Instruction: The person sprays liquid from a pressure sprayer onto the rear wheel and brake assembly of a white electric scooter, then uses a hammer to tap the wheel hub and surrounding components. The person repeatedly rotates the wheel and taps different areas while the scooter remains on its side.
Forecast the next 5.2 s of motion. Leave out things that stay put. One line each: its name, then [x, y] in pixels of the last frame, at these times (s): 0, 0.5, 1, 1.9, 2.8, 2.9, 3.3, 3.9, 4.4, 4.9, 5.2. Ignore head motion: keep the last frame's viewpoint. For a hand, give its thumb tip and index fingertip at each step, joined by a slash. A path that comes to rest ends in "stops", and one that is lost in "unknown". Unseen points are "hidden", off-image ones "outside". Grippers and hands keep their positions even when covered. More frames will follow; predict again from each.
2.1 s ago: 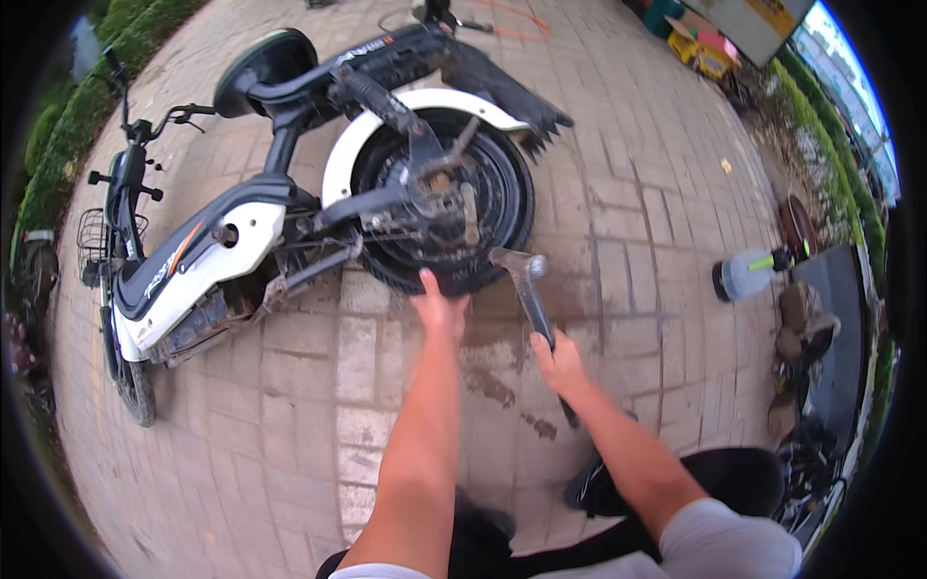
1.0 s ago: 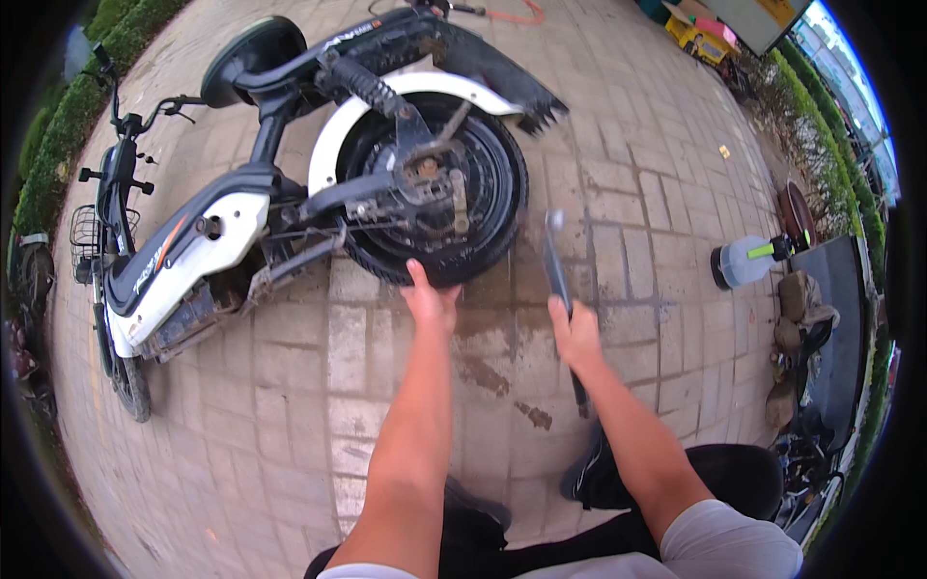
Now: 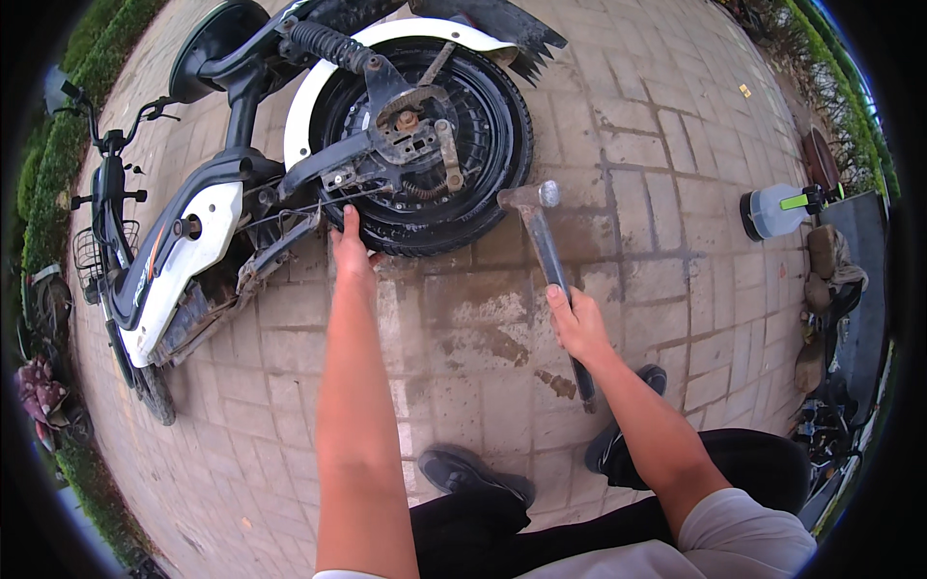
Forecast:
metal hammer with dark handle: [550, 268] [535, 280] [528, 284] [525, 287] [524, 290] [522, 290] [528, 276] [594, 224] [578, 230] [568, 238] [725, 291]
left hand: [348, 205]/[347, 213] [341, 200]/[331, 206] [342, 200]/[332, 207] [342, 200]/[333, 206] [342, 200]/[334, 207] [348, 204]/[340, 212] [383, 223]/[379, 238] [388, 224]/[383, 236] [399, 230]/[406, 239] [407, 236]/[423, 246] [361, 225]/[382, 232]
right hand: [550, 287]/[554, 315] [534, 300]/[539, 324] [528, 303]/[535, 328] [525, 306]/[532, 331] [522, 308]/[531, 330] [522, 307]/[531, 327] [524, 304]/[528, 319] [571, 278]/[561, 286] [565, 269]/[564, 287] [568, 279]/[576, 294] [623, 314]/[600, 308]

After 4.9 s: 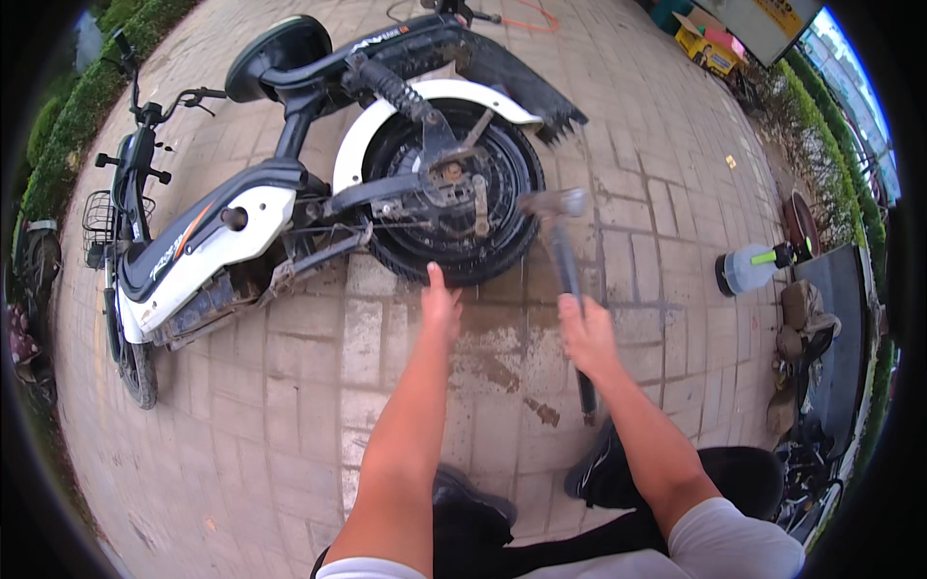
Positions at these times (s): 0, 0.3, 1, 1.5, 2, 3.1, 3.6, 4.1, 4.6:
metal hammer with dark handle: [568, 278] [688, 313] [552, 323] [548, 340] [538, 333] [550, 334] [580, 313] [641, 310] [706, 321]
black scooter rear wheel: [452, 188] [451, 190] [455, 196] [455, 197] [454, 198] [455, 202] [455, 203] stops
left hand: [426, 267]/[434, 279] [384, 251]/[398, 263] [390, 254]/[394, 263] [389, 257]/[399, 261] [388, 258]/[400, 260] [403, 276]/[412, 275] [415, 284]/[424, 285] [423, 290]/[432, 290] [435, 294]/[446, 293]
right hand: [566, 309]/[570, 324] [611, 329]/[592, 329] [539, 319]/[550, 334] [532, 328]/[546, 345] [549, 323]/[551, 327] [541, 327]/[548, 340] [594, 329]/[583, 327] [635, 330]/[615, 315] [649, 328]/[631, 314]

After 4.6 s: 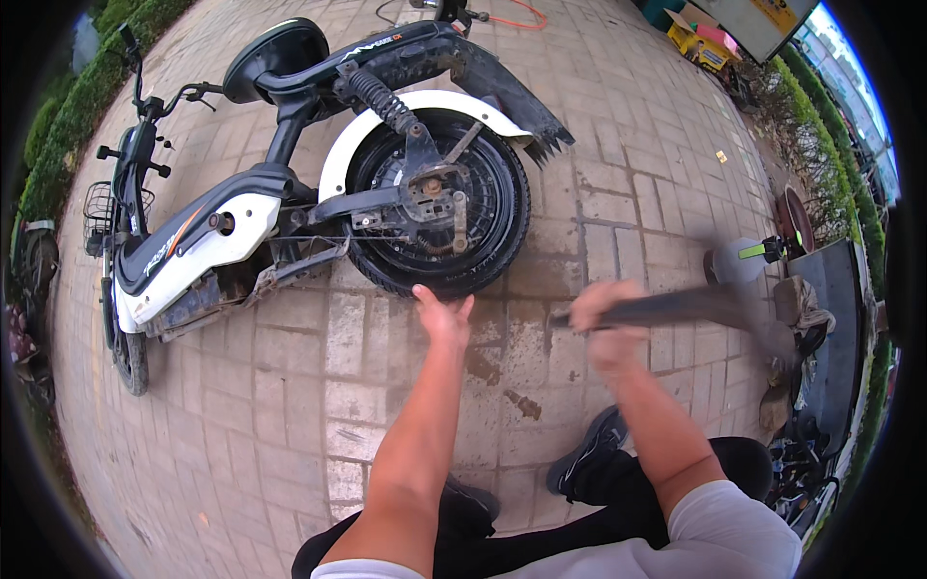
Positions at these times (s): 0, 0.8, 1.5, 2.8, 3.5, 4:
metal hammer with dark handle: [681, 307] [611, 212] [757, 251] [598, 276] [654, 351] [651, 355]
left hand: [416, 285]/[428, 284] [418, 289]/[434, 284] [421, 294]/[434, 289] [420, 297]/[439, 290] [506, 311]/[491, 290] [515, 300]/[493, 272]
right hand: [619, 314]/[602, 301] [608, 256]/[601, 277] [691, 281]/[640, 263] [598, 291]/[610, 307] [641, 343]/[652, 332] [566, 324]/[571, 312]

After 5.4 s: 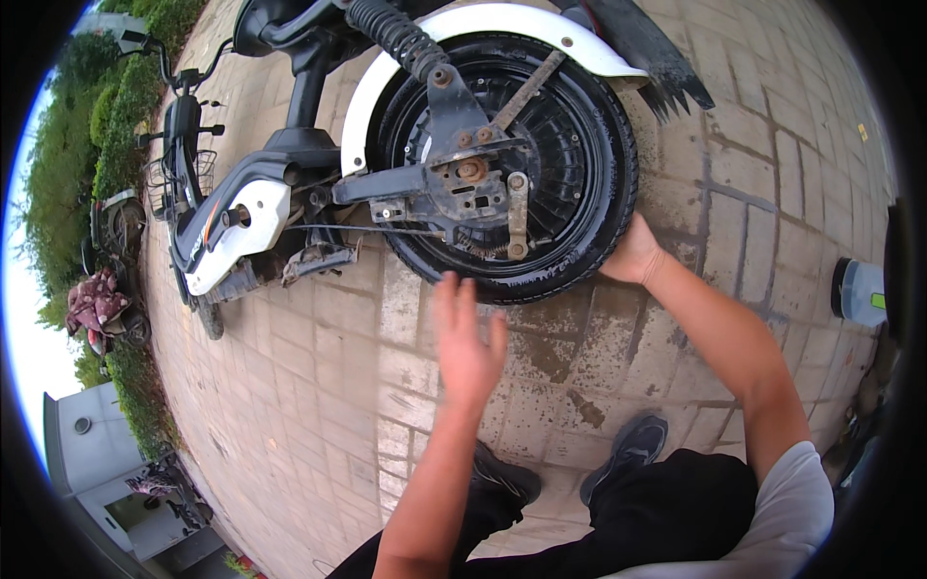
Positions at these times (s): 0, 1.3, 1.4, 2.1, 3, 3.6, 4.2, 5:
black scooter rear wheel: [497, 166] [535, 265] [535, 266] [532, 259] [498, 167] stops
left hand: [498, 311]/[472, 281] [447, 303]/[442, 267] [447, 304]/[442, 268] [433, 411]/[428, 392] [290, 489]/[277, 481] [292, 481]/[278, 472] [292, 480]/[277, 472] [452, 408]/[453, 378]
right hand: [606, 199]/[573, 206] [577, 214]/[538, 221] [580, 209]/[544, 213] [647, 221]/[613, 231] [423, 546]/[405, 545] [416, 555]/[389, 555] [421, 544]/[389, 535] [632, 402]/[626, 380]

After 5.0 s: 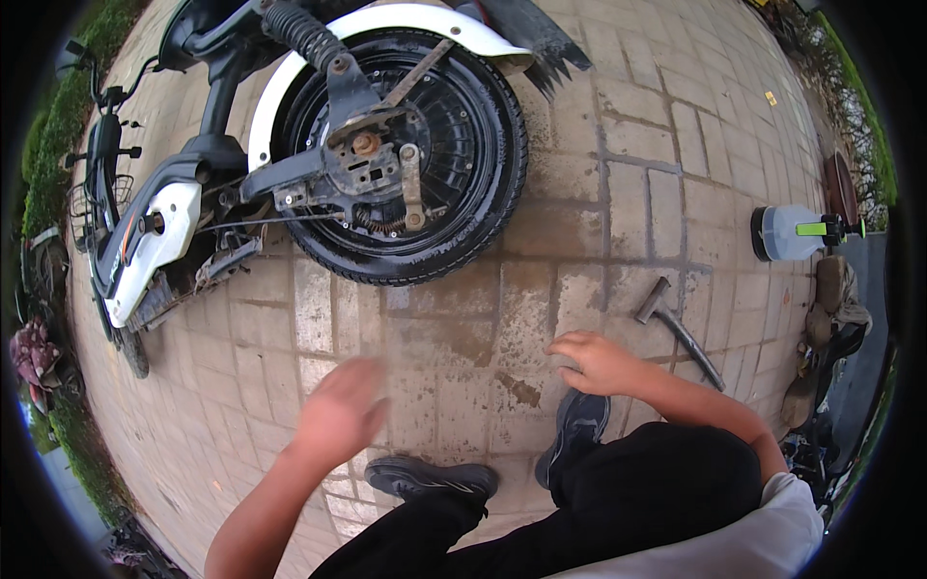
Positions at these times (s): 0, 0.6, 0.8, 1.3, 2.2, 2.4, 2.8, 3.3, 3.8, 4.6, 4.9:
metal hammer with dark handle: [684, 334] [686, 337] [685, 341] [688, 340] [636, 315] [627, 320] [605, 312] stops
left hand: [377, 402]/[372, 369] [512, 270]/[490, 232] [513, 269]/[490, 233] [513, 273]/[488, 234] [510, 275]/[487, 235] [509, 276]/[487, 234] [512, 276]/[488, 235] [512, 279]/[490, 232] [504, 282]/[487, 240] [293, 246]/[302, 258] [292, 249]/[302, 257]
right hand: [564, 370]/[553, 350] [660, 322]/[669, 299] [668, 338]/[678, 314] [671, 336]/[681, 318] [620, 315]/[630, 302] [613, 321]/[624, 306] [588, 261]/[592, 267] [502, 153]/[472, 172] [489, 174]/[470, 192] [502, 148]/[475, 168] [509, 98]/[476, 109]

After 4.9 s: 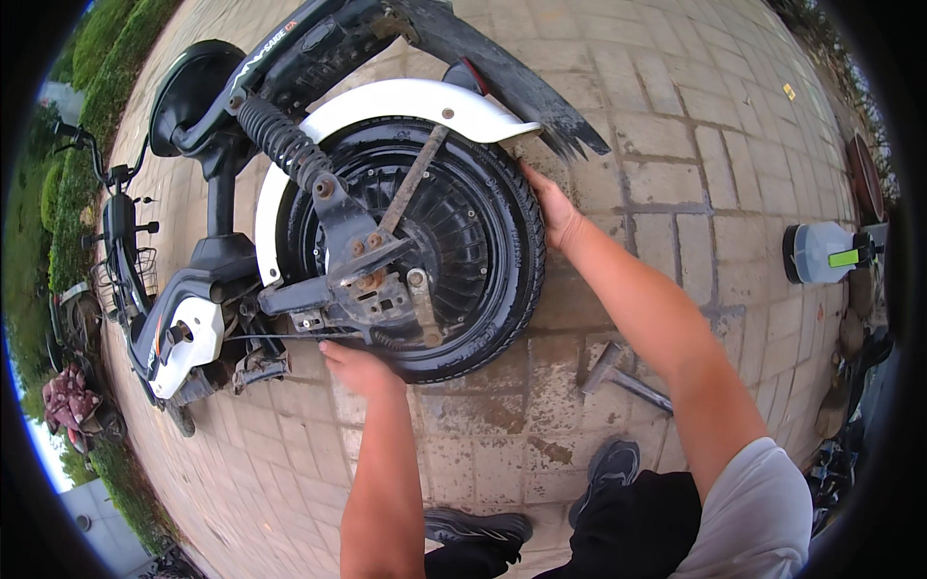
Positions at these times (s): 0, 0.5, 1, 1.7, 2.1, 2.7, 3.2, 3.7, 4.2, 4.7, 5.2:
metal hammer with dark handle: [637, 388] [637, 388] [637, 388] hidden hidden hidden [653, 405] [559, 472] [424, 498] [465, 479] [645, 438]
left hand: [320, 344]/[332, 342] [327, 335]/[342, 338] [381, 359]/[399, 355] [373, 359]/[389, 354] [412, 370]/[436, 354] [386, 358]/[398, 351] [390, 363]/[399, 361] [320, 468]/[326, 459] [308, 461]/[316, 451] [315, 454]/[322, 444] [313, 325]/[342, 315]
right hand: [521, 163]/[487, 179] [499, 265]/[469, 291] [511, 253]/[478, 273] [490, 276]/[462, 299] [497, 267]/[465, 290] [496, 269]/[466, 292] [624, 382]/[637, 361] [573, 429]/[584, 408] [445, 431]/[470, 414] [474, 423]/[500, 407] [636, 408]/[653, 398]

